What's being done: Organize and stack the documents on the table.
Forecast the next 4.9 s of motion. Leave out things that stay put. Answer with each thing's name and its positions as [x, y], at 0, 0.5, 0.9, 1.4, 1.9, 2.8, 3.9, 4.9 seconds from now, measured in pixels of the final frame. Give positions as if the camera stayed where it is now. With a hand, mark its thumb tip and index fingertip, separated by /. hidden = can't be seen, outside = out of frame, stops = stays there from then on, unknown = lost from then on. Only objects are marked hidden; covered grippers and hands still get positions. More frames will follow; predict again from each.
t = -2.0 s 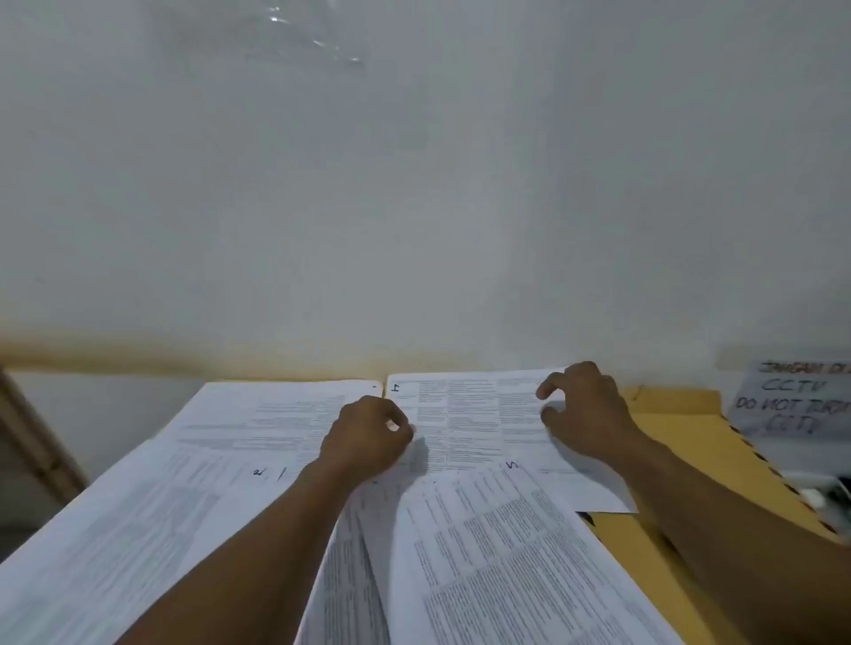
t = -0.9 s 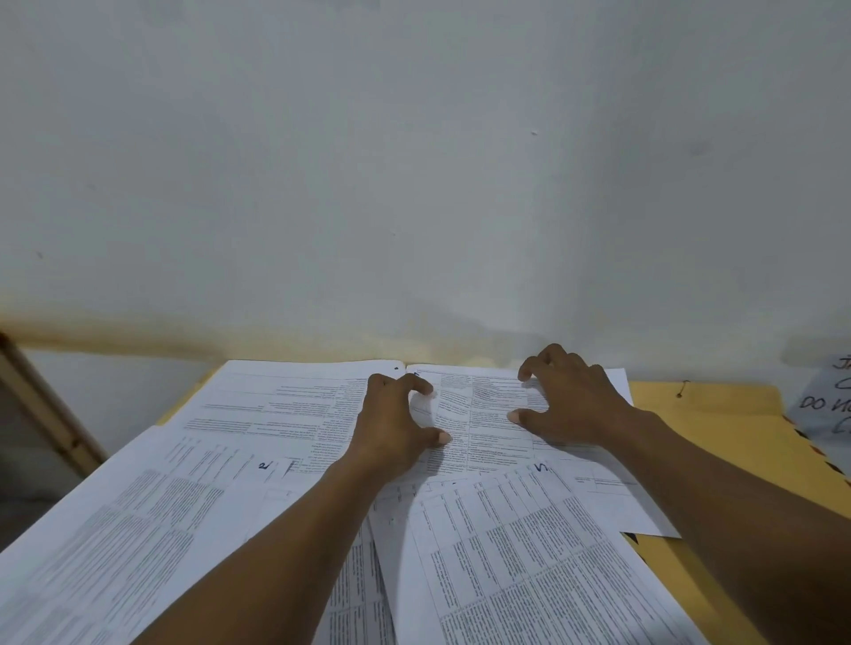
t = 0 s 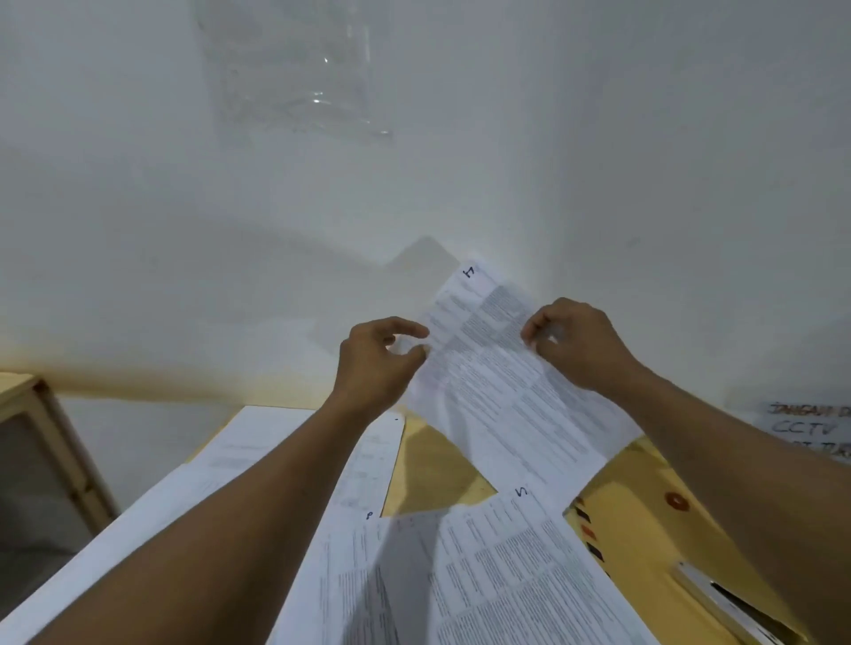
printed sheet marked 4 (top of document stack): [512, 386] [473, 356] [436, 563] [440, 606] [454, 575] [356, 575] [314, 612] [335, 578]
printed sheet marked 5: [519, 585] [519, 585] [519, 585] outside [608, 595] hidden hidden hidden
printed paper sheet: [366, 598] [366, 598] [366, 598] [366, 598] [366, 598] [366, 598] outside outside
left hand: [428, 345]/[430, 332] [401, 352]/[399, 336] [352, 559]/[357, 521] [363, 606]/[368, 566] [378, 548]/[375, 512] [253, 558]/[276, 527] [212, 609]/[237, 573] [243, 556]/[261, 516]
right hand: [534, 343]/[526, 341] [536, 297]/[529, 292] [571, 511]/[576, 529] [578, 634]/[590, 602] [573, 511]/[551, 477] [450, 522]/[443, 500] [446, 624]/[470, 573] [403, 510]/[391, 484]

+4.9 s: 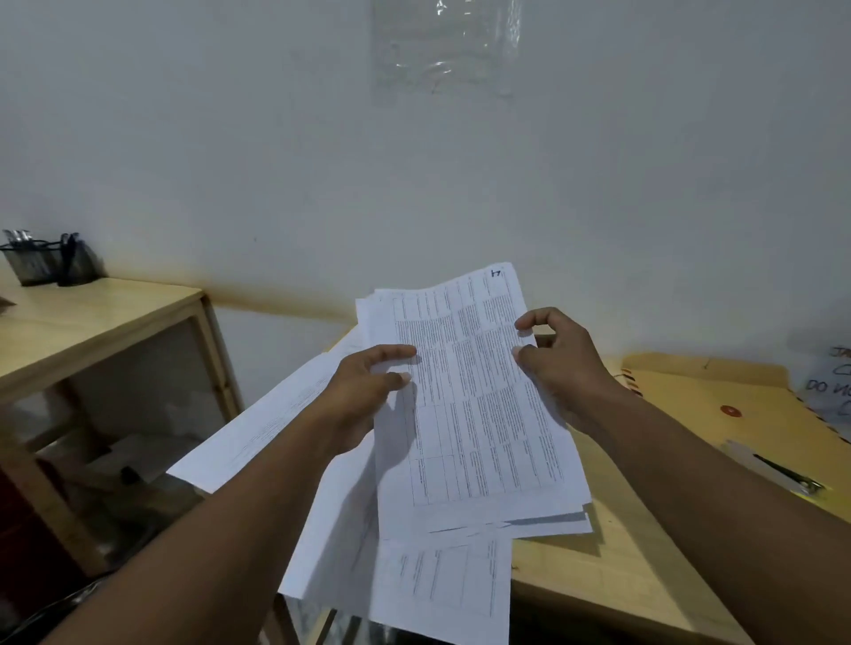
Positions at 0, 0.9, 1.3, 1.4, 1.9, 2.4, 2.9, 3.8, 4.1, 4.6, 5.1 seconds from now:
printed sheet marked 4 (top of document stack): [468, 399] [405, 458] [431, 442] [433, 437] [408, 408] [306, 423] [302, 419] [366, 453] [390, 437] [401, 413] [375, 412]
printed paper sheet: [399, 552] [497, 577] [522, 568] [530, 560] hidden hidden hidden hidden hidden hidden hidden
printed sheet marked 2: [259, 426] [259, 426] [259, 426] [259, 426] [259, 426] [259, 426] [379, 388] [456, 473] [474, 475] hidden hidden
left hand: [407, 378]/[419, 355] [338, 425]/[352, 404] [365, 410]/[377, 387] [371, 404]/[382, 382] [347, 381]/[348, 354] [241, 420]/[255, 399] [235, 419]/[249, 400] [314, 423]/[328, 405] [334, 413]/[347, 394] [350, 403]/[357, 384] [320, 395]/[328, 375]
right hand: [520, 356]/[516, 333] [493, 440]/[495, 412] [508, 387]/[497, 372] [504, 375]/[497, 360] [465, 359]/[449, 351] [411, 413]/[393, 396] [393, 416]/[378, 405] [479, 426]/[463, 401] [479, 397]/[456, 371] [455, 359]/[449, 328] [450, 363]/[448, 341]

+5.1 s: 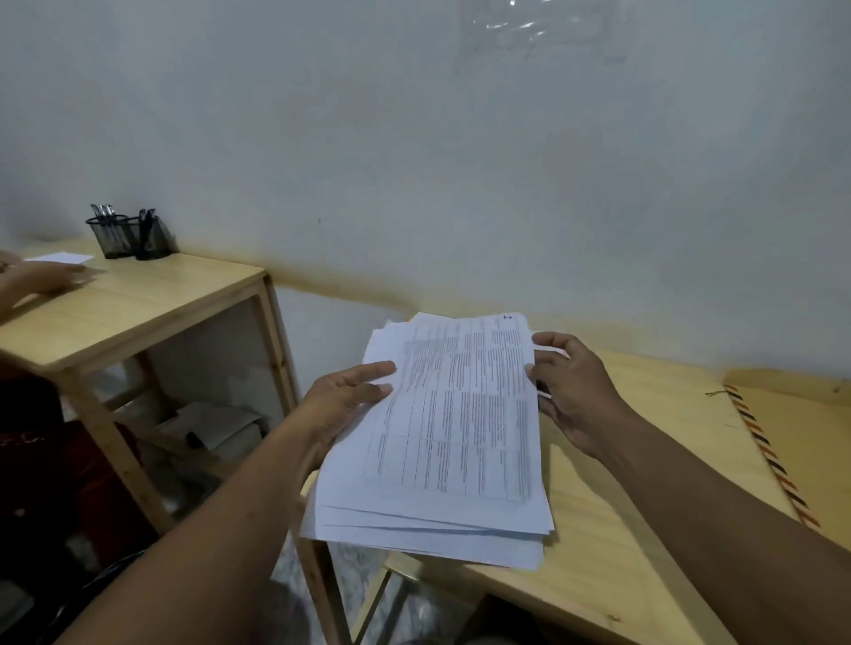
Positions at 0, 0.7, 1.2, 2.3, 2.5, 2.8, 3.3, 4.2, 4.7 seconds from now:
printed sheet marked 4 (top of document stack): [445, 415] [419, 408] [457, 438] [482, 440] [487, 441] [532, 388] [620, 282] [640, 336] [643, 343]
printed sheet marked 1: hidden [521, 370] [565, 404] [581, 386] hidden hidden hidden hidden hidden
left hand: [388, 392]/[397, 371] [372, 383]/[384, 362] [412, 397]/[425, 379] [421, 405]/[435, 385] [428, 407]/[445, 385] [461, 376]/[464, 341] [528, 277]/[541, 247] [571, 376]/[581, 331] [590, 366]/[568, 324]
right hand: [532, 368]/[530, 343] [542, 419]/[519, 413] [551, 429]/[568, 409] [533, 410]/[560, 374] [527, 422]/[533, 397] [579, 352]/[577, 338] [696, 284]/[691, 270] [703, 391]/[694, 382] [706, 398]/[695, 389]

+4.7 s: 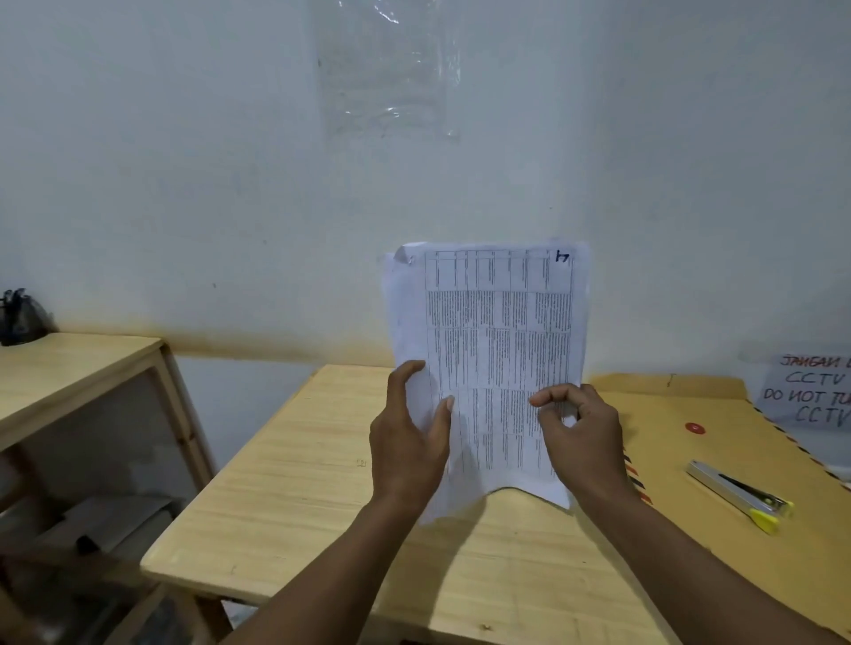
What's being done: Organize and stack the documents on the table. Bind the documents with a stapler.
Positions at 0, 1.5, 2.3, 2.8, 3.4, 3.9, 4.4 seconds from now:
printed sheet marked 4 (top of document stack): [489, 372] [525, 527] [527, 518] [527, 518] [522, 522] [521, 517] [510, 451]
left hand: [448, 398]/[424, 364] [465, 429]/[467, 431] [455, 399]/[454, 405] [458, 396]/[460, 398] [452, 388]/[460, 401] [441, 387]/[446, 394] [412, 334]/[419, 342]
right hand: [548, 411]/[534, 405] [499, 395]/[484, 378] [502, 382]/[484, 369] [485, 368]/[481, 377] [469, 367]/[477, 379] [492, 374]/[487, 378] [503, 316]/[518, 281]

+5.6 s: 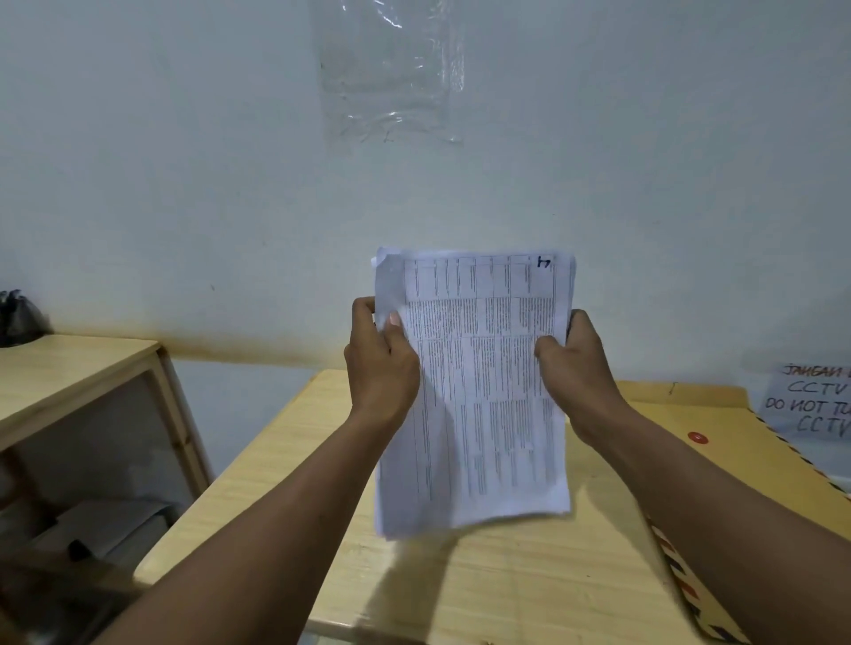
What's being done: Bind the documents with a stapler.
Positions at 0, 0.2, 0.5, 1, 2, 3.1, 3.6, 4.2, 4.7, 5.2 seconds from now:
printed sheet marked 4 (top of document stack): [472, 388] [483, 429] [513, 528] [557, 564] [554, 566] [570, 589] [606, 602] [596, 568] [575, 556] [553, 550]
silver and yellow stapler: [757, 509] [757, 509] [757, 509] [757, 509] [757, 509] [757, 509] [740, 499] [614, 390] [566, 387] [531, 386]
left hand: [389, 311]/[391, 313] [399, 339]/[406, 343] [460, 414]/[465, 420] [487, 434]/[500, 452] [493, 425]/[493, 446] [513, 447]/[528, 442] [559, 456]/[575, 454] [527, 431]/[542, 419] [508, 427]/[523, 414] [485, 430]/[497, 416]
right hand: [548, 339]/[540, 325] [559, 350]/[560, 337] [519, 378]/[516, 366] [533, 409]/[516, 405] [530, 406]/[508, 404] [582, 441]/[570, 437] [742, 518]/[745, 499] [589, 379]/[579, 389] [545, 382]/[545, 381] [520, 377]/[524, 377]

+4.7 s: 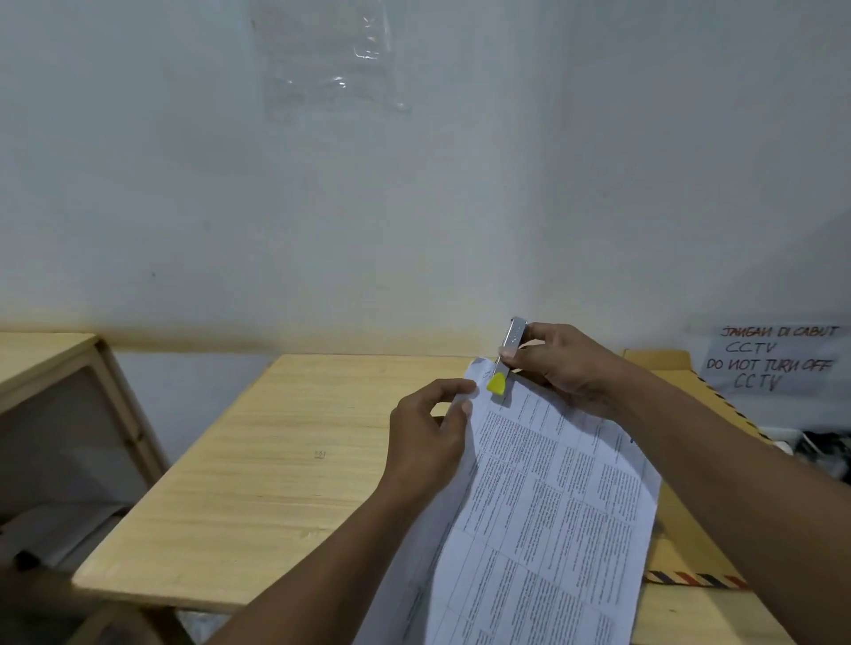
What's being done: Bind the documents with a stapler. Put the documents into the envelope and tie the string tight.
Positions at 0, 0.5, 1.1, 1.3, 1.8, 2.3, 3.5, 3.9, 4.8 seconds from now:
printed sheet marked 4 (top of document stack): [525, 519] [505, 516] [383, 462] [373, 457] [399, 470] [420, 479] [400, 464] stops
silver and yellow stapler: [508, 355] [476, 356] [401, 359] [386, 369] [400, 395] [417, 413] [427, 415] stops
brown string-tie envelope with striped edges: [698, 465] [698, 465] [698, 465] [698, 465] [698, 465] [698, 465] [688, 463] [648, 453] [679, 500]
left hand: [462, 400]/[476, 386] [441, 405]/[452, 390] [324, 386]/[331, 354] [315, 387]/[322, 355] [343, 402]/[350, 373] [364, 417]/[371, 395] [615, 452]/[594, 425] [569, 413]/[560, 395] [557, 447]/[559, 435]
right hand: [497, 354]/[498, 353] [472, 350]/[478, 350] [407, 371]/[401, 361] [392, 382]/[386, 371] [402, 403]/[400, 396] [414, 420]/[412, 400] [670, 461]/[712, 439] [621, 441]/[640, 437] [620, 476]/[603, 455]

